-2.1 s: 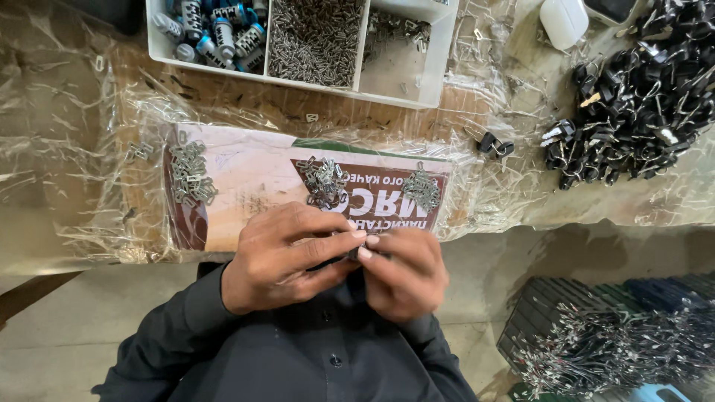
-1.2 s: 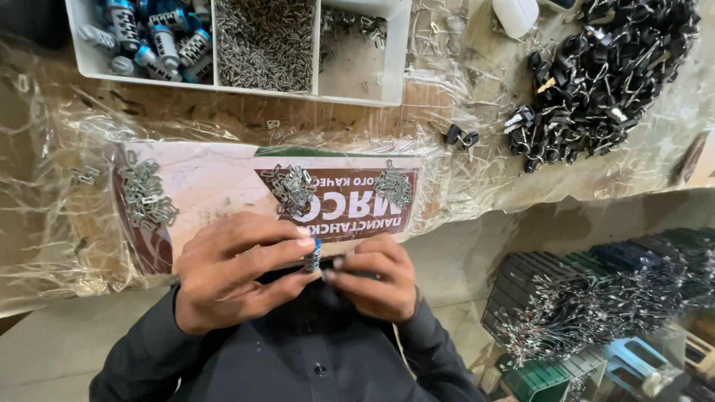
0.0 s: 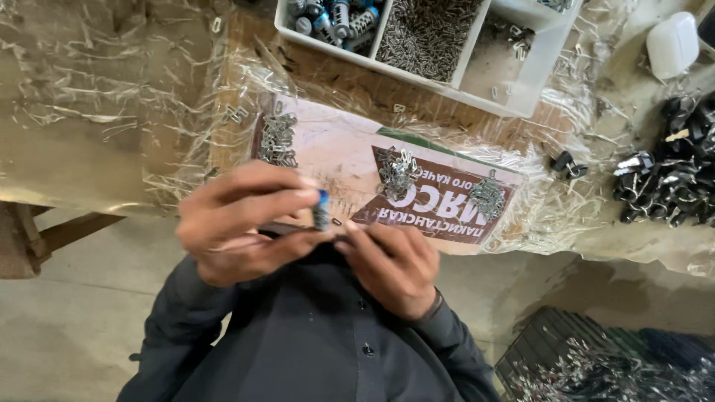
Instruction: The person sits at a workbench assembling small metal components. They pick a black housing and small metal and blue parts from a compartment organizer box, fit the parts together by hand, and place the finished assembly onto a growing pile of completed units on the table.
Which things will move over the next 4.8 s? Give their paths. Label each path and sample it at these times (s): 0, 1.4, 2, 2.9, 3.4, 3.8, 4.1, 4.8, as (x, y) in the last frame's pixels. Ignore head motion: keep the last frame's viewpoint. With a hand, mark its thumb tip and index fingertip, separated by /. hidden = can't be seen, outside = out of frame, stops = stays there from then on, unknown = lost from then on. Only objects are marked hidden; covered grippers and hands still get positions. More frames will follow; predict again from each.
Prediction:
grey lock cylinder with blue end: (321, 210) (398, 251) (400, 249) (396, 240) (404, 250) (406, 247) (408, 243) (416, 223)
left hand: (322, 228)/(307, 190) (386, 267)/(397, 235) (390, 260)/(403, 235) (388, 257)/(393, 223) (396, 267)/(399, 234) (401, 263)/(404, 230) (399, 259)/(409, 228) (398, 223)/(412, 209)
right hand: (347, 245)/(355, 229) (406, 258)/(415, 257) (408, 262)/(419, 246) (406, 250)/(410, 243) (437, 241)/(443, 236) (416, 254)/(419, 248) (420, 255)/(431, 225) (562, 169)/(584, 159)

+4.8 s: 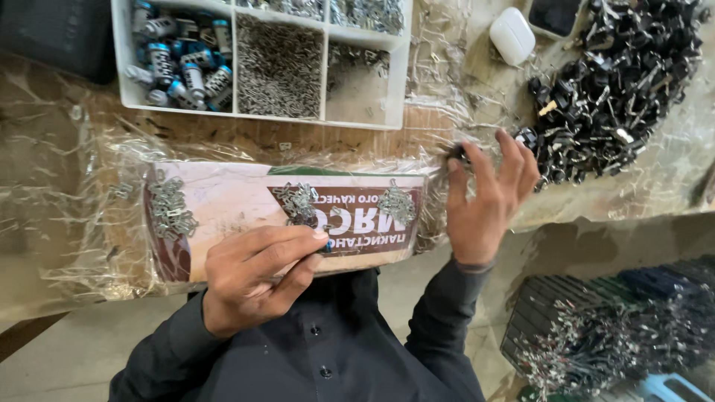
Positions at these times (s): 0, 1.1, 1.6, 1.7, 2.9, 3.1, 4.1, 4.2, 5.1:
black-headed keys on a ring: (460, 154) (344, 237) hidden hidden hidden hidden hidden hidden hidden
black-headed keys on a ring: hidden hidden hidden (555, 93) (465, 155) (466, 166) stops
left hand: (312, 251)/(317, 236) (311, 249)/(284, 208) (263, 225)/(237, 196) (259, 226)/(232, 198) (258, 221)/(235, 199) (268, 228)/(245, 207) (334, 226)/(332, 196) (321, 225)/(326, 208) (204, 84)/(196, 50)
right hand: (454, 161)/(469, 148) (352, 235)/(350, 216) (497, 129)/(524, 99) (532, 104)/(567, 86) (475, 157)/(482, 145) (457, 165)/(467, 162) unknown

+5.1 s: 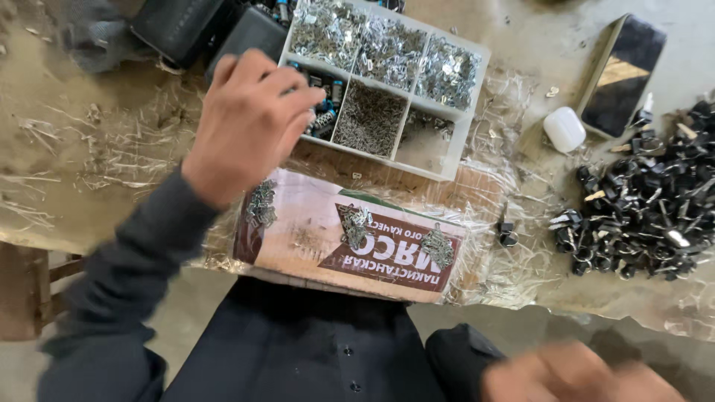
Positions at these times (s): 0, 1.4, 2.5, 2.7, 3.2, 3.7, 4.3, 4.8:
left hand: (314, 123)/(317, 101) (365, 132)/(375, 90) (369, 133)/(366, 94) (370, 135)/(369, 95) (370, 136)/(370, 97) (376, 135)/(374, 97) (374, 132)/(376, 90) (380, 126)/(371, 86)
right hand: (525, 381)/(582, 366) (385, 125)/(392, 109) (390, 115)/(387, 117) (390, 113)/(389, 116) (401, 113)/(395, 122) (392, 116)/(394, 118) (392, 115)/(395, 101) (396, 107)/(397, 114)

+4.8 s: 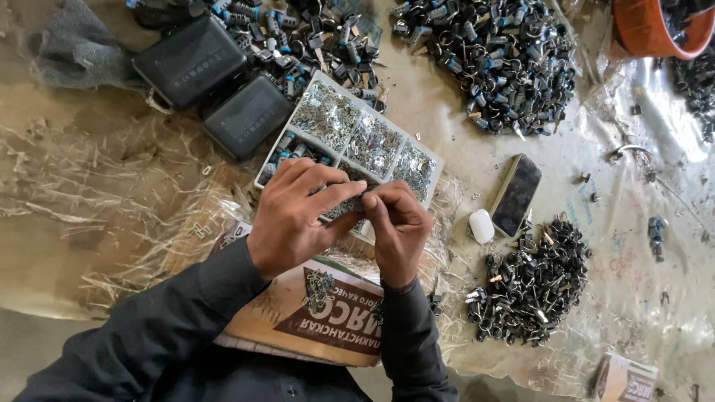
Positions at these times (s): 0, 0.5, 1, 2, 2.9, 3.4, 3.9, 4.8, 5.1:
right hand: (369, 197)/(368, 202) (359, 202)/(364, 202) (377, 195)/(375, 195) (373, 193)/(367, 194) (370, 199)/(367, 199) (381, 184)/(382, 180) (373, 192)/(373, 192) (370, 198)/(369, 199) (369, 198)/(368, 198)

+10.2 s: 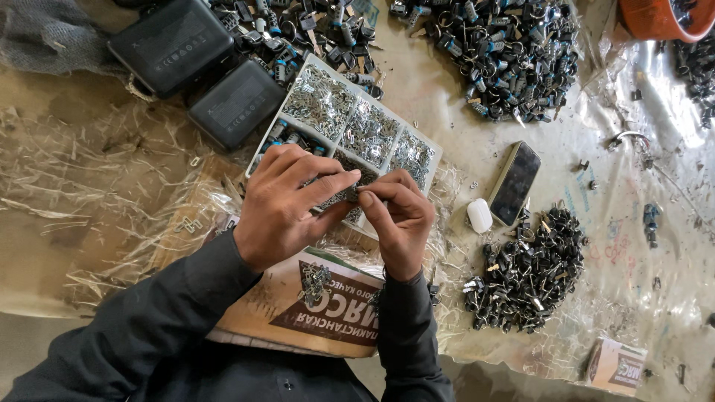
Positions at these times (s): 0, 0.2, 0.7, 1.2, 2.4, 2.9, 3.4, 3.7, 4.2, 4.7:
grey lock cylinder with blue end: (350, 193) (347, 193) (352, 191) (346, 183) (348, 187) (348, 189) (351, 191) (347, 189) (348, 191) (325, 201)
left hand: (348, 201)/(356, 173) (346, 203)/(355, 173) (345, 204)/(351, 175) (342, 196)/(345, 167) (337, 200)/(354, 173) (341, 201)/(353, 174) (339, 203)/(351, 175) (341, 204)/(350, 174) (338, 204)/(351, 175) (319, 211)/(336, 187)
right hand: (364, 197)/(362, 193) (358, 198)/(364, 193) (361, 181)/(364, 175) (360, 181)/(364, 174) (357, 196)/(357, 190) (354, 190)/(360, 183) (351, 187)/(354, 180) (367, 190)/(364, 188) (358, 198)/(355, 191) (335, 212)/(338, 203)

